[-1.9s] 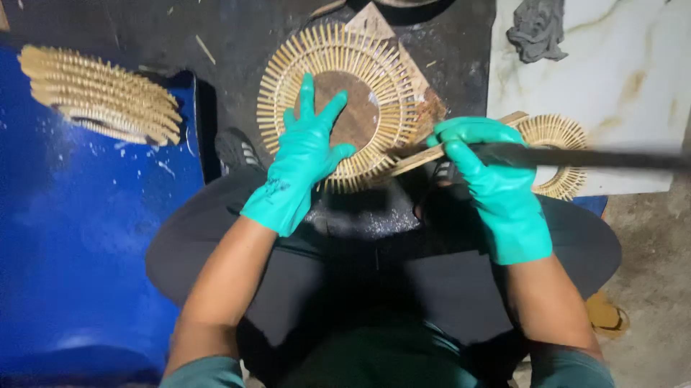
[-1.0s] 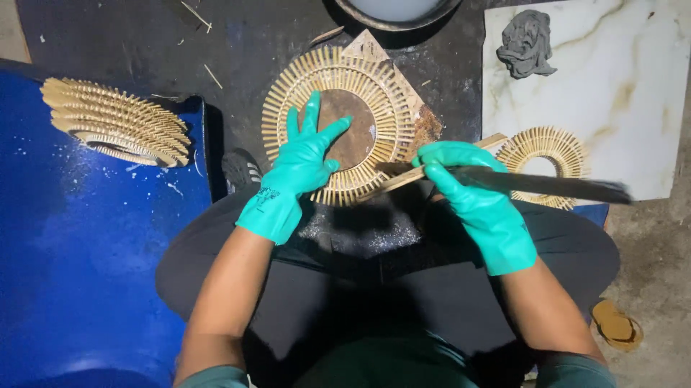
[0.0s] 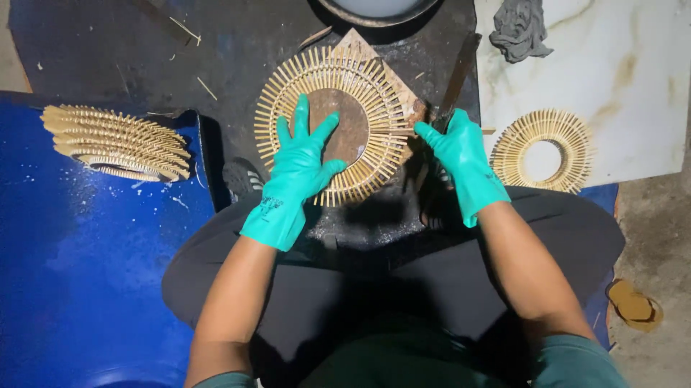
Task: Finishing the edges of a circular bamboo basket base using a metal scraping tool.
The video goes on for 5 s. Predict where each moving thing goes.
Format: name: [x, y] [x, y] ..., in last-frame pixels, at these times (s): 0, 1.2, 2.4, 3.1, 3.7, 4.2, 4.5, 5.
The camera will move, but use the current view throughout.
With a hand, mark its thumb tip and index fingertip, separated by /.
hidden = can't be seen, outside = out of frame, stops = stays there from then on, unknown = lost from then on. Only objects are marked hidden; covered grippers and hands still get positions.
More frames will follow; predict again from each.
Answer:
round spoked bamboo basket base with wooden centre disc: [331, 126] [329, 131] [350, 130] [348, 128] [339, 137] [410, 125] [442, 120] [339, 142]
long dark metal scraping blade: [448, 108] [443, 207] [451, 139] [448, 137] [400, 123] [440, 124] [466, 125] [516, 126]
flat bamboo stick: [448, 131] [412, 200] [412, 150] stops
left hand: [342, 170]/[335, 119] [346, 171]/[333, 119] [285, 143]/[284, 139] [285, 138]/[290, 140] [278, 138]/[294, 138] [404, 159]/[410, 123] [436, 140]/[429, 105] [340, 151]/[343, 137]
right hand: [418, 127]/[443, 119] [426, 177]/[416, 162] [454, 116]/[454, 116] [432, 126]/[449, 96] [385, 118]/[397, 108] [429, 107]/[410, 102] [493, 104]/[478, 101] [533, 95]/[509, 79]

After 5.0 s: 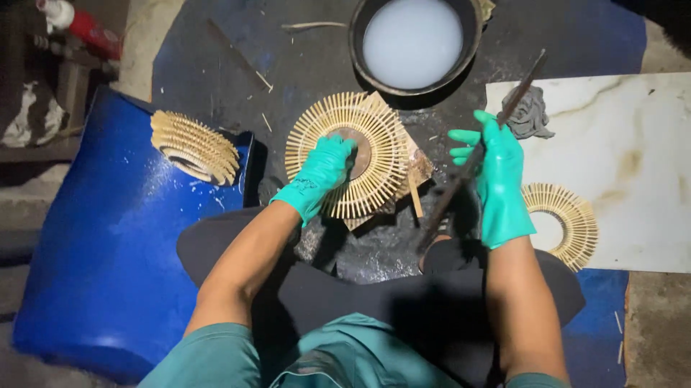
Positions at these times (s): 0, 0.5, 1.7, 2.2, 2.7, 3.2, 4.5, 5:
round spoked bamboo basket base with wooden centre disc: [347, 154] [348, 135] [332, 138] stops
long dark metal scraping blade: [482, 149] [459, 143] [410, 212] stops
left hand: [346, 162]/[351, 151] [361, 160]/[362, 108] [353, 165]/[346, 112] [345, 167]/[357, 117] [356, 161]/[357, 120] [354, 165]/[353, 113] [355, 164]/[354, 116] [349, 166]/[359, 120]
right hand: [490, 121]/[478, 113] [454, 124]/[461, 104] [414, 182]/[405, 178] [408, 182]/[403, 177] [407, 185]/[404, 179] [404, 185]/[400, 183] [405, 188]/[408, 180] [404, 186]/[410, 177]

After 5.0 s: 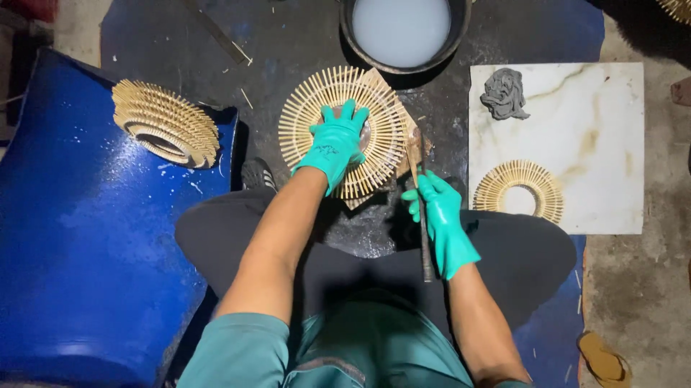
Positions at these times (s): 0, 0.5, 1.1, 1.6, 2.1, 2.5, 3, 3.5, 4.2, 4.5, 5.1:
left hand: [358, 161]/[367, 111] [365, 157]/[367, 116] [361, 162]/[366, 107] [365, 158]/[370, 115] [364, 163]/[362, 106] [371, 158]/[367, 113] [366, 161]/[362, 106] [374, 154]/[371, 112] [368, 163]/[369, 110] stops

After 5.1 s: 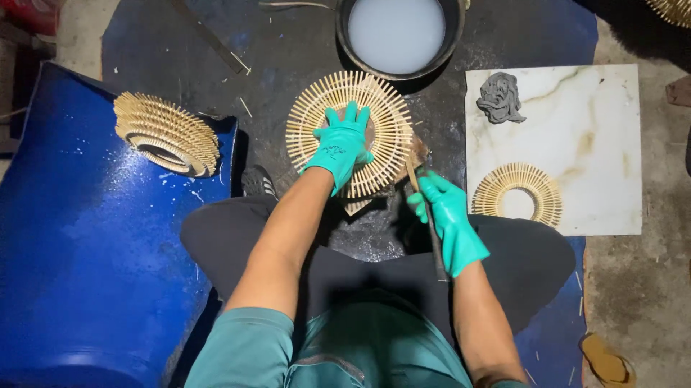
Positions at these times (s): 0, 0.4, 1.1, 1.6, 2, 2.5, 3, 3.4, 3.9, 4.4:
left hand: [371, 162]/[367, 108] [376, 160]/[374, 116] [373, 165]/[372, 111] [373, 165]/[372, 111] [371, 166]/[374, 112] [376, 158]/[378, 122] [376, 156]/[371, 110] [376, 161]/[373, 113] [372, 164]/[373, 117] [369, 167]/[375, 122]

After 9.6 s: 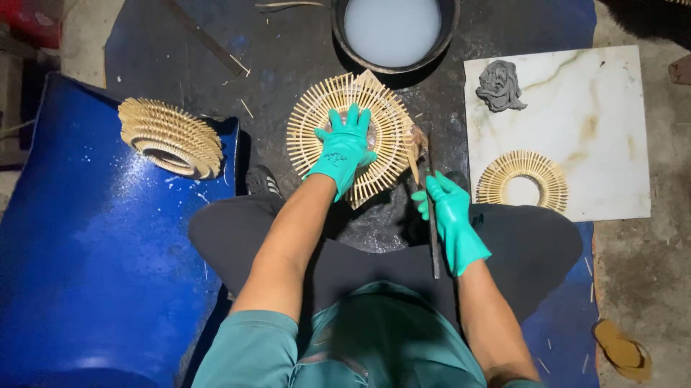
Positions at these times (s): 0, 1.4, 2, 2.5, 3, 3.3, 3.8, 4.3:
left hand: [373, 161]/[367, 112] [369, 160]/[369, 112] [366, 163]/[371, 116] [373, 162]/[361, 109] [366, 167]/[354, 108] [357, 170]/[328, 123] [343, 168]/[335, 120] [360, 163]/[330, 128]

